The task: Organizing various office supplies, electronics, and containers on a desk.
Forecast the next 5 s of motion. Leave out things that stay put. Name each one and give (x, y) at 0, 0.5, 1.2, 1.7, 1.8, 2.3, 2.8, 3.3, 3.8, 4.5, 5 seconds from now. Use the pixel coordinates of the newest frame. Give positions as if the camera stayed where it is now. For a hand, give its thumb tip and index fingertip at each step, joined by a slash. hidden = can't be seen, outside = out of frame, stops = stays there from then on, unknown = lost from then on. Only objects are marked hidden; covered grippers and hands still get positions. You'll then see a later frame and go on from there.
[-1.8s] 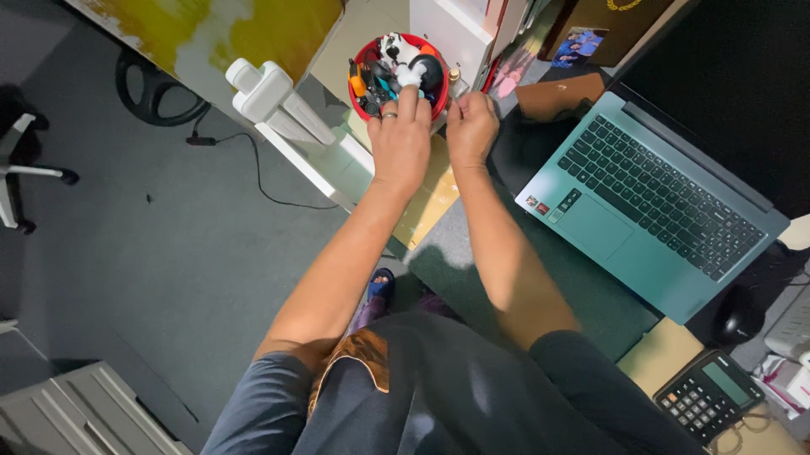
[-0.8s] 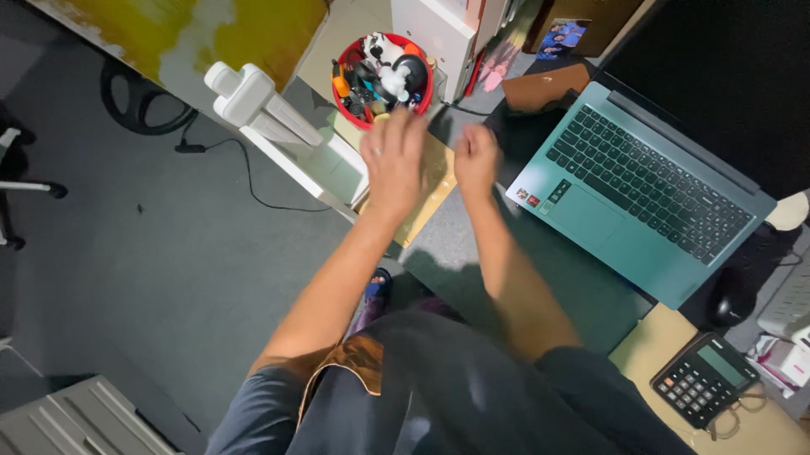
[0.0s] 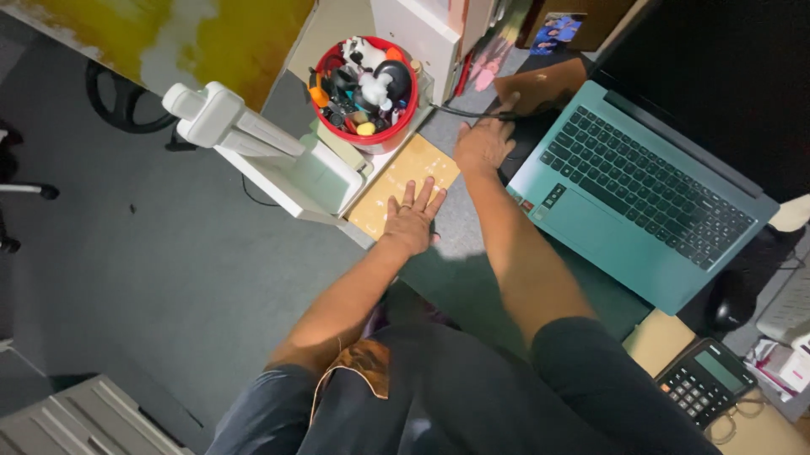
brown leather case: (540, 86) (540, 86) (546, 78) (501, 82) (494, 82) (490, 69) stops
open teal laptop: (647, 187) (647, 187) (647, 187) (647, 187) (647, 187) (647, 187) (647, 187) (647, 187) (647, 187) (629, 177) (643, 181)
left hand: (435, 241)/(442, 189) (434, 243)/(442, 192) (420, 224)/(442, 186) (418, 222)/(443, 184) (420, 221)/(443, 183) (420, 222)/(444, 184) (425, 223)/(437, 183) (434, 260)/(443, 229) (450, 328)/(452, 322) (507, 180)/(508, 176) (509, 170)/(502, 174)
right hand: (458, 128)/(496, 110) (477, 139)/(478, 132) (502, 99)/(507, 85) (506, 66)/(491, 66) (489, 65)/(484, 71) (498, 75)/(501, 55) (429, 217)/(441, 189) (502, 320)/(549, 318) (457, 330)/(481, 310) (658, 289)/(672, 288) (643, 292)/(664, 287)

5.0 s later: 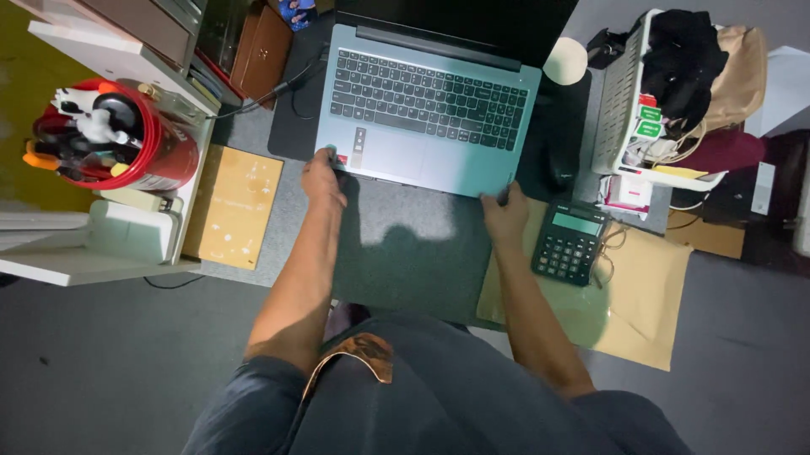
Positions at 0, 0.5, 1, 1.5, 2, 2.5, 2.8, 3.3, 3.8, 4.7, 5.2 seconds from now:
left hand: (327, 149)/(327, 155) (325, 148)/(322, 152) (373, 230)/(350, 200) (331, 310)/(329, 275) (256, 319)/(256, 298) outside outside outside outside (256, 250)/(206, 214) (256, 256)/(212, 217)
right hand: (485, 196)/(500, 183) (482, 201)/(498, 180) (419, 241)/(460, 218) (321, 339)/(333, 291) (282, 311)/(288, 299) (138, 66)/(141, 2) outside outside outside (263, 212)/(263, 173) (234, 205)/(248, 152)

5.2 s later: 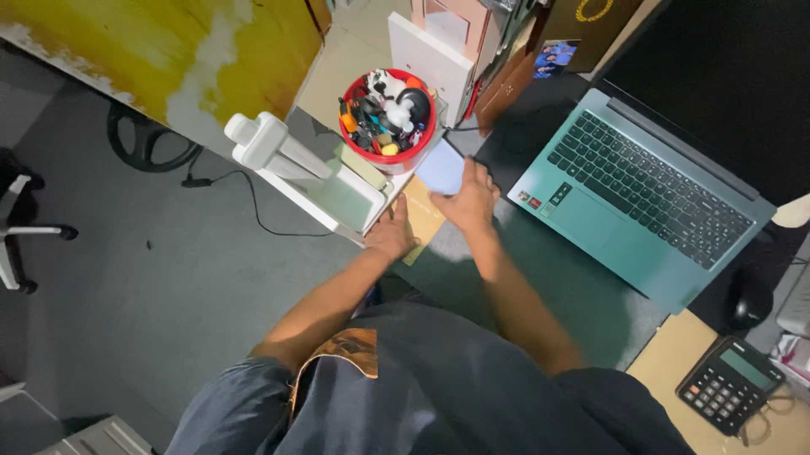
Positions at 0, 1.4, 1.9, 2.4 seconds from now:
light blue oval case: (442, 168) (432, 155) (433, 158) (438, 151)
left hand: (419, 243)/(398, 193) (417, 246)/(395, 202) (425, 263)/(396, 206) (437, 272)/(410, 218)
right hand: (433, 194)/(469, 155) (436, 146)/(438, 150) (437, 152)/(437, 158) (444, 148)/(446, 152)

